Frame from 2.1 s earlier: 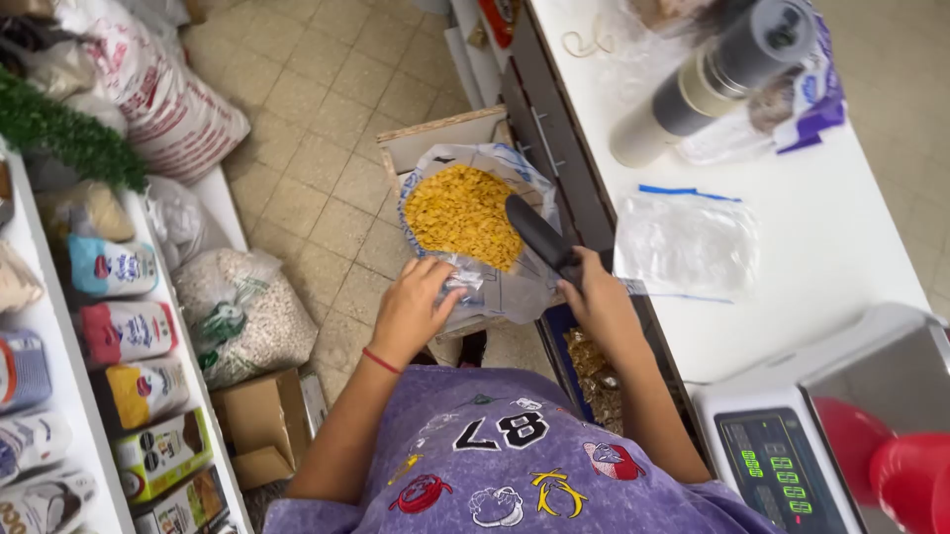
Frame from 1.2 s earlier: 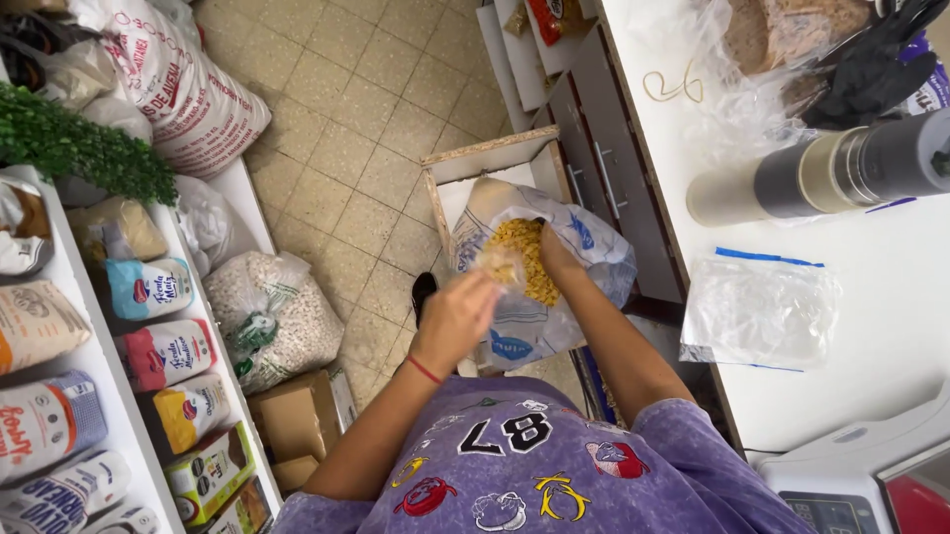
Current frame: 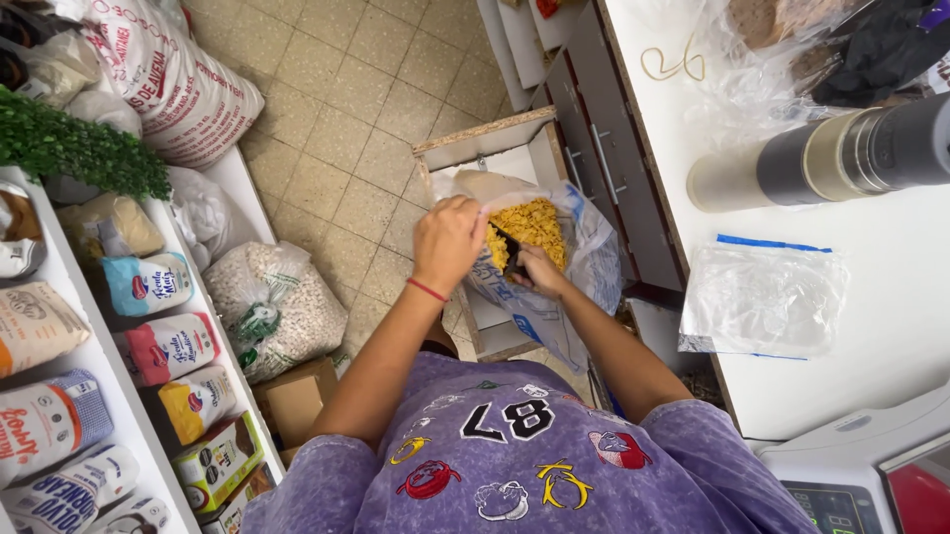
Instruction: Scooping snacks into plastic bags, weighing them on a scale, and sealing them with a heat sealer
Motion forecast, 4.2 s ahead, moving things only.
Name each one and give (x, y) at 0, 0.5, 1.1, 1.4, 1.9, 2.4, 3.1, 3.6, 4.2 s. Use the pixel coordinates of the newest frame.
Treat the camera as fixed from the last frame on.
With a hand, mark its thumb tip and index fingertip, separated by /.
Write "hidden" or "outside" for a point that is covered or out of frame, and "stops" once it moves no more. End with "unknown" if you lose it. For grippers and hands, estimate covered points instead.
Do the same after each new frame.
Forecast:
black plastic scoop: (505, 249) (523, 262) (617, 311) (607, 309) (593, 288) (545, 271) (512, 237) (523, 229) (566, 260)
small clear bag of cornflakes: (454, 190) (465, 196) (562, 240) (550, 272) (536, 267) (509, 268) (523, 284) (547, 310) (524, 289)
left hand: (486, 217)/(476, 227) (475, 238)/(477, 232) (546, 278)/(551, 283) (534, 304)/(544, 305) (529, 302)/(537, 307) (516, 297)/(520, 292) (525, 325)/(532, 328) (540, 339)/(543, 337) (503, 317)/(513, 318)
right hand: (515, 262)/(506, 261) (556, 305)/(560, 246) (652, 365)/(660, 307) (650, 345)/(649, 290) (636, 312)/(625, 256) (583, 295)/(565, 256) (525, 275)/(524, 230) (536, 248)/(528, 225) (602, 287)/(595, 258)

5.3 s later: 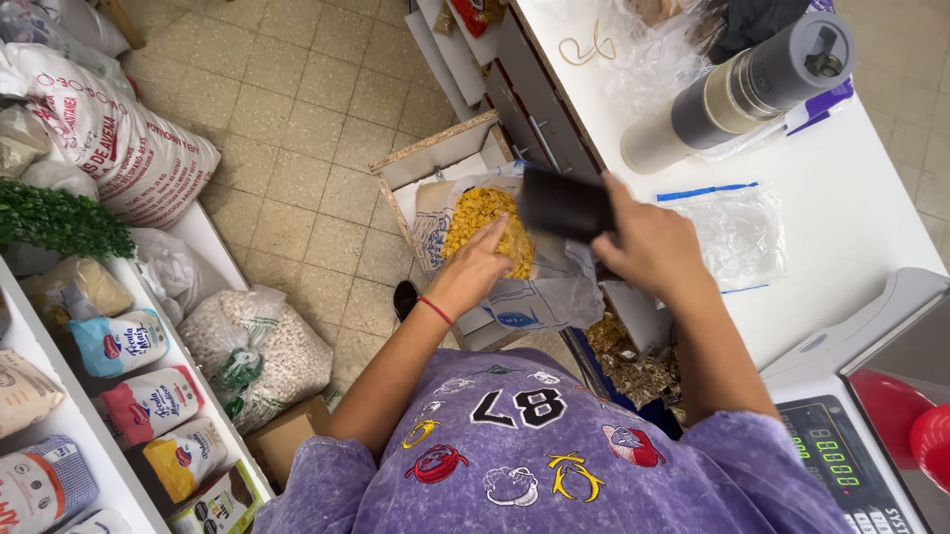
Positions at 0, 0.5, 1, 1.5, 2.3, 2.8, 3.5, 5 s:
black plastic scoop: (564, 205) (508, 191) (556, 159) (595, 246) (596, 232) (608, 229) (576, 227) (577, 201)
small clear bag of cornflakes: (509, 245) (507, 250) (501, 224) (498, 209) (517, 233) (487, 221) (471, 197) (515, 244)
left hand: (504, 273)/(509, 274) (516, 270)/(519, 266) (537, 260)/(475, 165) (529, 235)/(472, 150) (540, 221)/(531, 183) (444, 187)/(473, 174) (401, 172)/(423, 155) (545, 290)/(528, 231)
right hand: (604, 244)/(608, 180) (524, 218)/(536, 211) (531, 214)/(541, 227) (535, 254)/(537, 235) (531, 240)/(522, 233) (542, 234)/(539, 229) (499, 253)/(515, 247) (566, 228)/(563, 215)

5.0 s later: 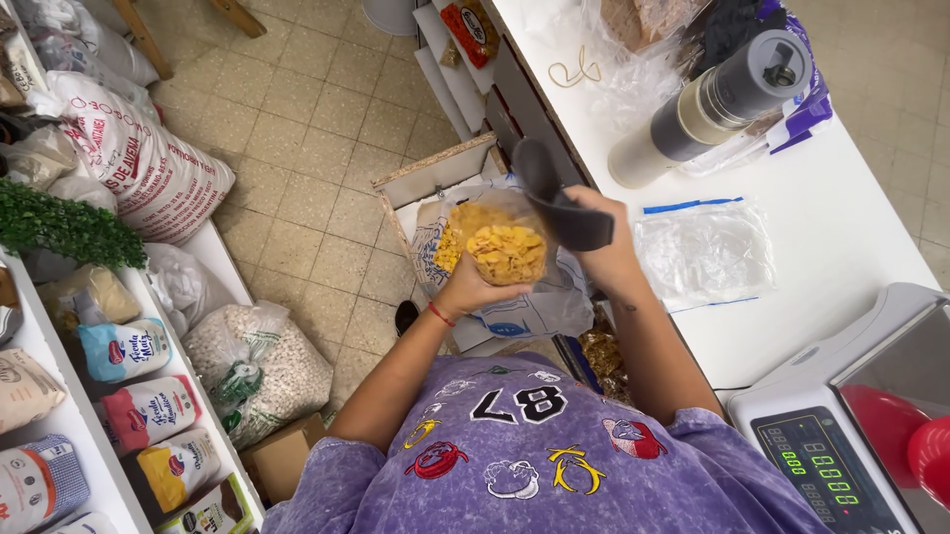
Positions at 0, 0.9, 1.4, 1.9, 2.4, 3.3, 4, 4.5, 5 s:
black plastic scoop: (558, 200) (630, 218) (500, 221) (484, 246) (488, 262) (629, 239) (593, 205) (664, 216) (644, 241)
small clear bag of cornflakes: (505, 248) (485, 228) (445, 218) (427, 213) (442, 215) (500, 222) (533, 238) (515, 196) (516, 207)
left hand: (533, 292)/(517, 235) (490, 260)/(462, 214) (459, 241)/(419, 199) (456, 228)/(408, 188) (477, 234)/(429, 190) (498, 234)/(483, 185) (516, 262)/(516, 207) (543, 243)/(520, 180) (571, 273)/(534, 209)
right hand: (548, 226)/(545, 213) (616, 235)/(590, 222) (512, 243)/(504, 210) (509, 257)/(496, 229) (505, 256)/(493, 254) (684, 243)/(661, 212) (630, 206)/(642, 187) (592, 251)/(613, 240) (587, 258)/(588, 257)

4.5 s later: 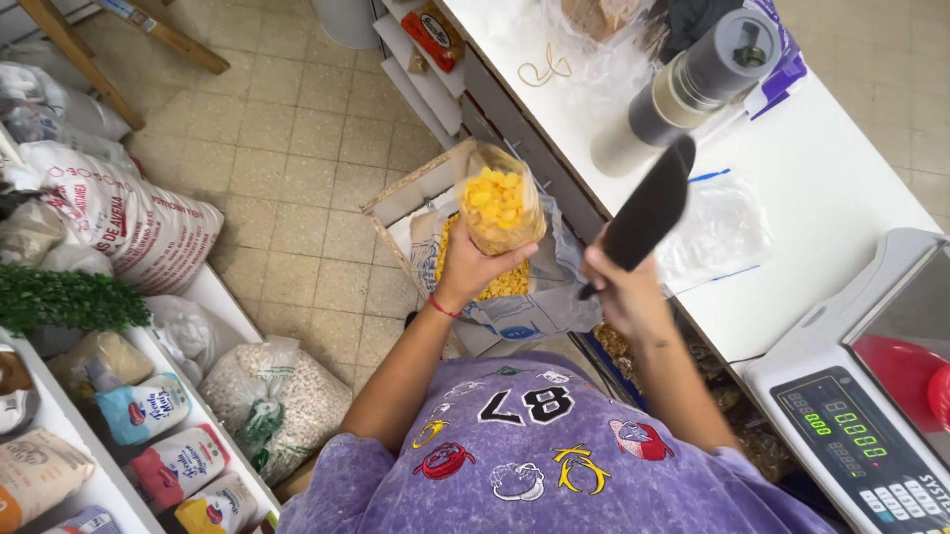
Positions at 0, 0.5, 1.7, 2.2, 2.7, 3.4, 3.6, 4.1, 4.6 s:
black plastic scoop: (649, 208) (633, 233) outside outside outside outside outside (681, 368) (480, 244)
small clear bag of cornflakes: (499, 203) (504, 219) (869, 387) outside outside outside stops
left hand: (533, 250)/(501, 191) (565, 279)/(519, 222) (920, 500)/outside outside outside outside (845, 424)/(848, 407) (611, 341)/(610, 325) (465, 262)/(454, 248)
right hand: (583, 252)/(602, 238) (579, 259)/(580, 258) outside outside outside outside outside (718, 420)/(712, 388) (511, 252)/(508, 248)

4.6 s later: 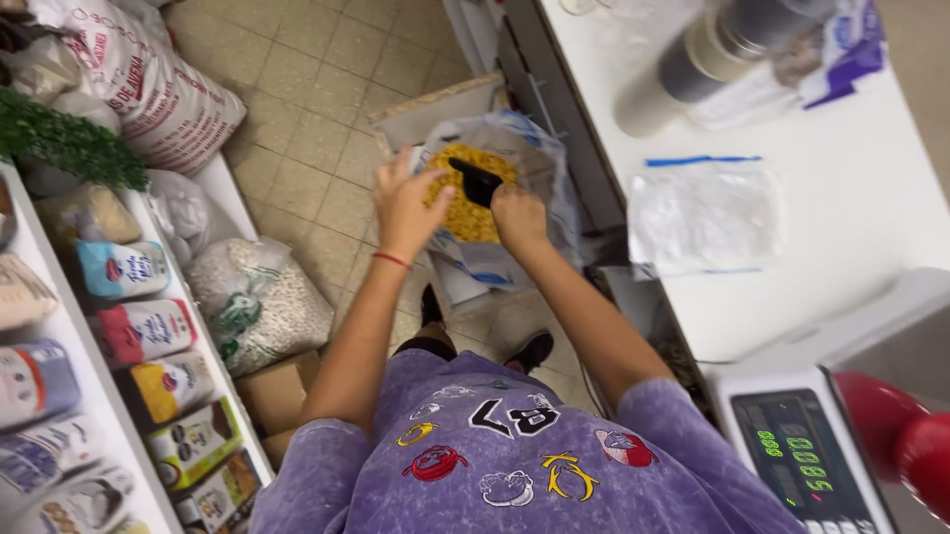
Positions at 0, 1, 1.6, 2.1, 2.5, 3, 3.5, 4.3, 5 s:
black plastic scoop: (478, 182) (464, 208) (540, 243) outside outside outside outside outside outside
left hand: (450, 189)/(443, 173) (403, 209)/(426, 142) (460, 206)/(477, 146) (849, 493)/(917, 506) outside outside outside (932, 468)/outside (819, 455)/(838, 437)
right hand: (508, 198)/(506, 194) (490, 210)/(482, 199) (569, 293)/(597, 240) outside outside outside outside outside outside

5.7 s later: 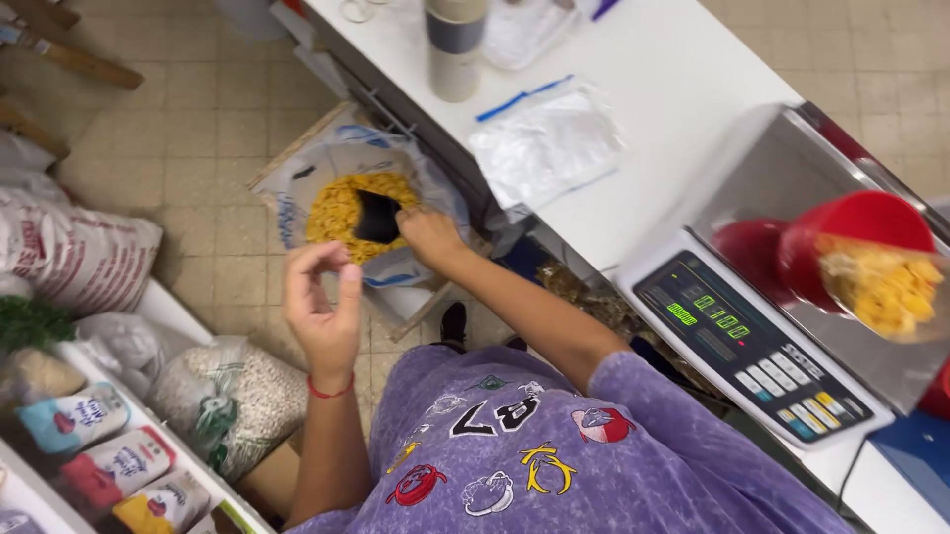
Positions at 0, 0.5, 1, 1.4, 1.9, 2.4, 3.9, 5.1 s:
black plastic scoop: (377, 217) (406, 221) stops
small clear bag of cornflakes: (882, 282) (882, 282) (882, 282) (896, 282) (855, 179) (636, 182) (645, 123) (650, 119)
left hand: (354, 262)/(336, 243) (520, 218)/(520, 190) (901, 285)/(949, 309) (911, 243)/(916, 240) (941, 99)/(916, 97) (606, 151)/(606, 157) (678, 188)/(664, 57) (696, 186)/(673, 44)
right hand: (408, 226)/(405, 220) (477, 295)/(474, 290) outside outside outside (711, 185)/(699, 191) (670, 226)/(687, 197) (672, 221)/(666, 221)

